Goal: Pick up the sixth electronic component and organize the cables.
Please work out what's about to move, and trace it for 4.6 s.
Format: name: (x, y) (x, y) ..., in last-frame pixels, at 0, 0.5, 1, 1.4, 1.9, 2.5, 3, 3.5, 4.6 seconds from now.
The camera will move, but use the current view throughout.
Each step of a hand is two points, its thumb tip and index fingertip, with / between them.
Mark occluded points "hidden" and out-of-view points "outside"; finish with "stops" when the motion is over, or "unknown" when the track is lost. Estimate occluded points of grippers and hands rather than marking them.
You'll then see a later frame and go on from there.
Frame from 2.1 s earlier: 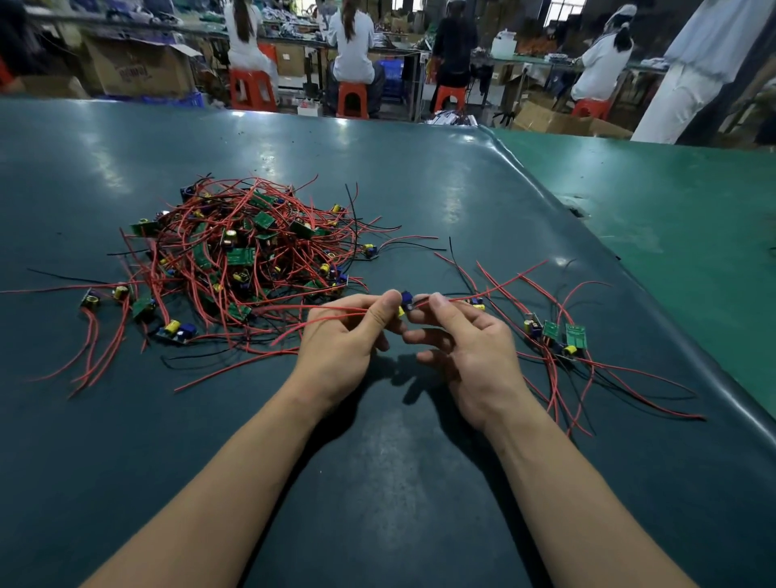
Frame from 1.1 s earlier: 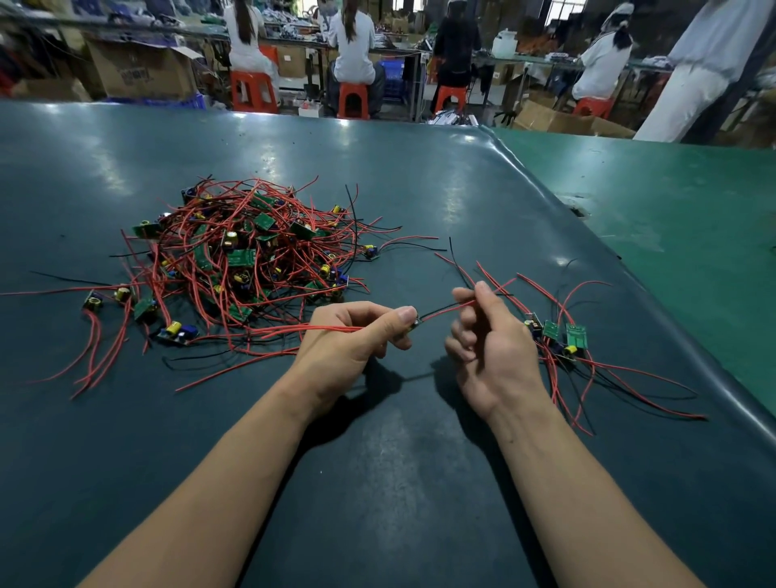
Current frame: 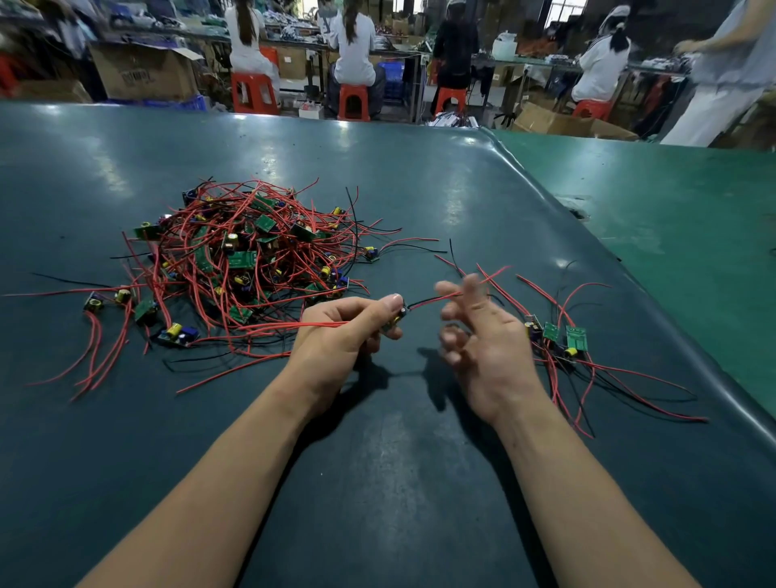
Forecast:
small circuit board with red and black wires: (398, 315) (406, 323) (373, 306) (349, 312) (420, 318) (419, 329) (410, 342) (381, 290) (538, 343)
left hand: (402, 296)/(404, 317) (414, 307)/(410, 331) (380, 289)/(370, 307) (339, 250)/(349, 307) (418, 317)/(410, 329) (431, 328)/(412, 351) (418, 346)/(389, 356) (380, 281)/(390, 308) (394, 293)/(398, 316)
right hand: (465, 278)/(436, 292) (511, 276)/(492, 284) (493, 278)/(496, 275) (442, 286)/(424, 304) (425, 301)/(408, 298) (422, 302)/(411, 319) (498, 281)/(478, 297) (414, 310)/(421, 295) (463, 296)/(454, 289)

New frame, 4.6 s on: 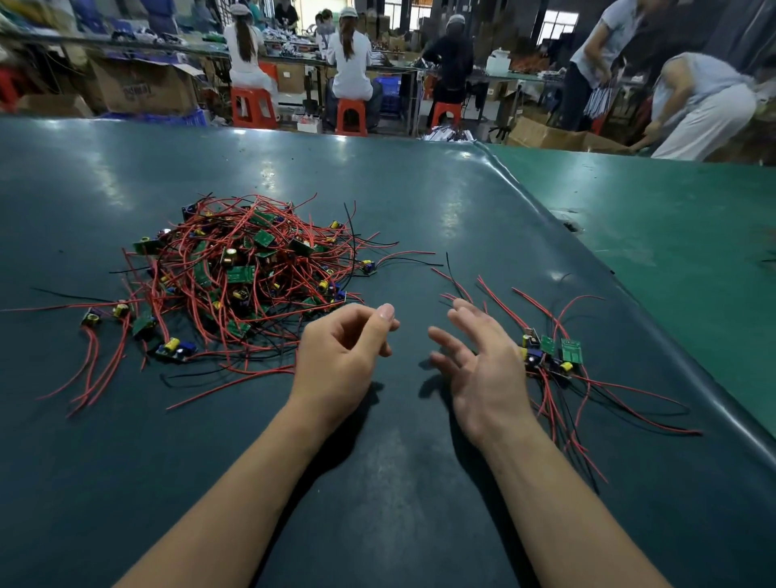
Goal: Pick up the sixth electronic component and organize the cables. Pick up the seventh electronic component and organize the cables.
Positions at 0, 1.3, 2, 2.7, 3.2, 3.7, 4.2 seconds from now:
small circuit board with red and black wires: hidden (407, 344) (404, 335) (397, 320) (406, 335) (403, 337) (394, 330)
left hand: (391, 307)/(395, 330) (365, 308)/(366, 295) (402, 319)/(397, 328) (396, 321)/(394, 317) (414, 343)/(414, 334) (409, 342)/(409, 339) (400, 330)/(401, 326)
right hand: (459, 310)/(450, 303) (410, 352)/(393, 315) (412, 325)/(413, 315) (426, 310)/(423, 322) (454, 299)/(453, 309) (457, 299)/(466, 327) (414, 321)/(409, 319)

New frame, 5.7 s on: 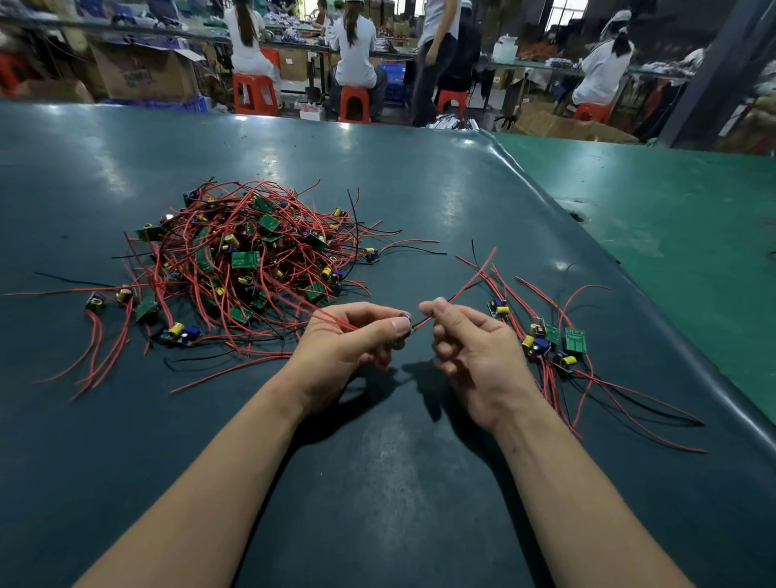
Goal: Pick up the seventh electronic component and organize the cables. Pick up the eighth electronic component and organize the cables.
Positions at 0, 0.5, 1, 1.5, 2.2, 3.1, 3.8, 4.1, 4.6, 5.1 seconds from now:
small circuit board with red and black wires: (403, 324) (387, 314) (349, 274) (407, 360) (415, 358) (399, 362) (395, 302) (414, 289) (570, 331) (570, 331)
left hand: (412, 328)/(412, 323) (385, 312)/(395, 295) (363, 284)/(374, 264) (423, 339)/(446, 357) (425, 341)/(434, 372) (420, 344)/(423, 375) (392, 297)/(408, 289) (388, 288)/(402, 290) (375, 293)/(380, 301) (286, 281)/(246, 255)
right hand: (433, 302)/(421, 310) (499, 292)/(487, 296) (512, 292)/(490, 299) (426, 304)/(399, 325) (458, 291)/(462, 300) (426, 305)/(431, 308) (388, 326)/(389, 287) (408, 303)/(407, 301) (519, 293)/(493, 304) (473, 295)/(462, 307)

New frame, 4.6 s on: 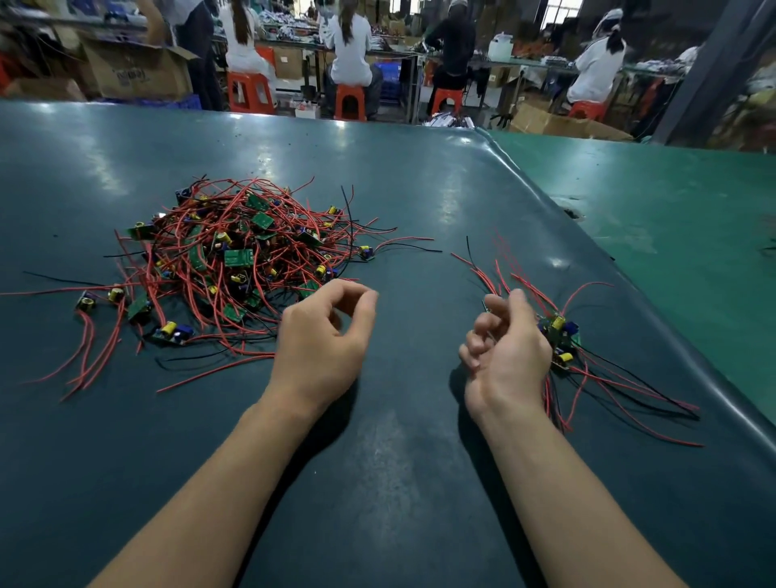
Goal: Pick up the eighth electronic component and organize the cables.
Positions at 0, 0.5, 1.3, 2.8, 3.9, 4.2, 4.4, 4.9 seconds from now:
small circuit board with red and black wires: hidden hidden (406, 318) (408, 320) (402, 333) (397, 317) (400, 316) (379, 311)
left hand: (368, 290)/(374, 298) (279, 279)/(238, 253) (374, 292)/(371, 263) (405, 330)/(403, 314) (397, 339)/(400, 329) (393, 323)/(394, 312) (397, 324)/(395, 311) (379, 318)/(377, 309)
right hand: (514, 290)/(487, 301) (468, 292)/(456, 304) (410, 310)/(410, 310) (416, 300)/(410, 314) (495, 281)/(483, 286) (506, 272)/(477, 287) (411, 298)/(403, 316) (483, 286)/(476, 290)

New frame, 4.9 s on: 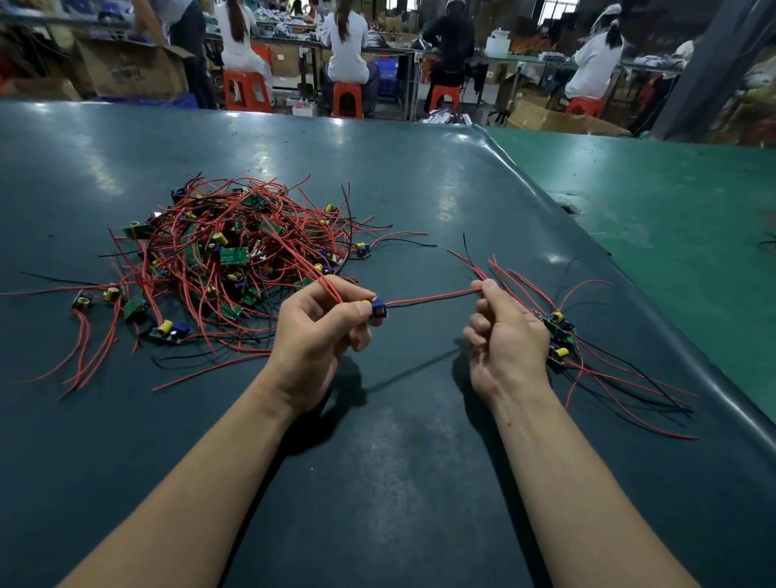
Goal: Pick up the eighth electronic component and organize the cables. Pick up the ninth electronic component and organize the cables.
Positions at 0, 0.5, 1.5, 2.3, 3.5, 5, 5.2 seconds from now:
small circuit board with red and black wires: (376, 308) (301, 276) (410, 371) (397, 377) (532, 323) stops
left hand: (375, 315)/(373, 306) (298, 242)/(319, 242) (427, 346)/(440, 377) (422, 354)/(430, 387) (368, 292)/(375, 303) (252, 268)/(241, 260) (350, 272)/(348, 270)
right hand: (480, 282)/(472, 286) (388, 320)/(389, 340) (473, 280)/(472, 291) (457, 287)/(457, 288) (497, 283)/(459, 298) (438, 284)/(436, 297) (421, 284)/(408, 306)

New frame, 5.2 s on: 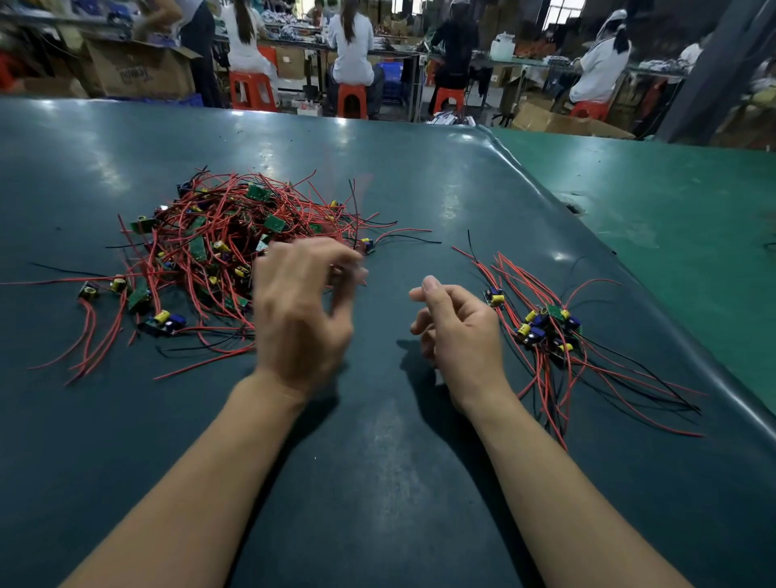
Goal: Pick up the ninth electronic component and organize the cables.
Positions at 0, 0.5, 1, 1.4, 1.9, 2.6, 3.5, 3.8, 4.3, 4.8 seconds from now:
small circuit board with red and black wires: hidden (411, 298) (394, 310) (368, 292) (372, 288) (378, 287) (387, 272) (388, 276) (362, 318) (395, 356)
left hand: (355, 262)/(353, 260) (397, 296)/(388, 283) (384, 295)/(382, 297) (343, 268)/(357, 270) (363, 277)/(354, 273) (365, 287)/(375, 277) (367, 283)/(377, 273) (371, 276)/(377, 282) (382, 290)/(378, 312) (416, 334)/(411, 348)
right hand: (425, 276)/(412, 298) (416, 289)/(419, 299) (402, 299)/(411, 302) (413, 288)/(409, 294) (418, 287)/(412, 290) (421, 285)/(419, 292) (433, 283)/(430, 294) (434, 293)/(440, 302) (408, 294)/(390, 301) (434, 281)/(428, 299)

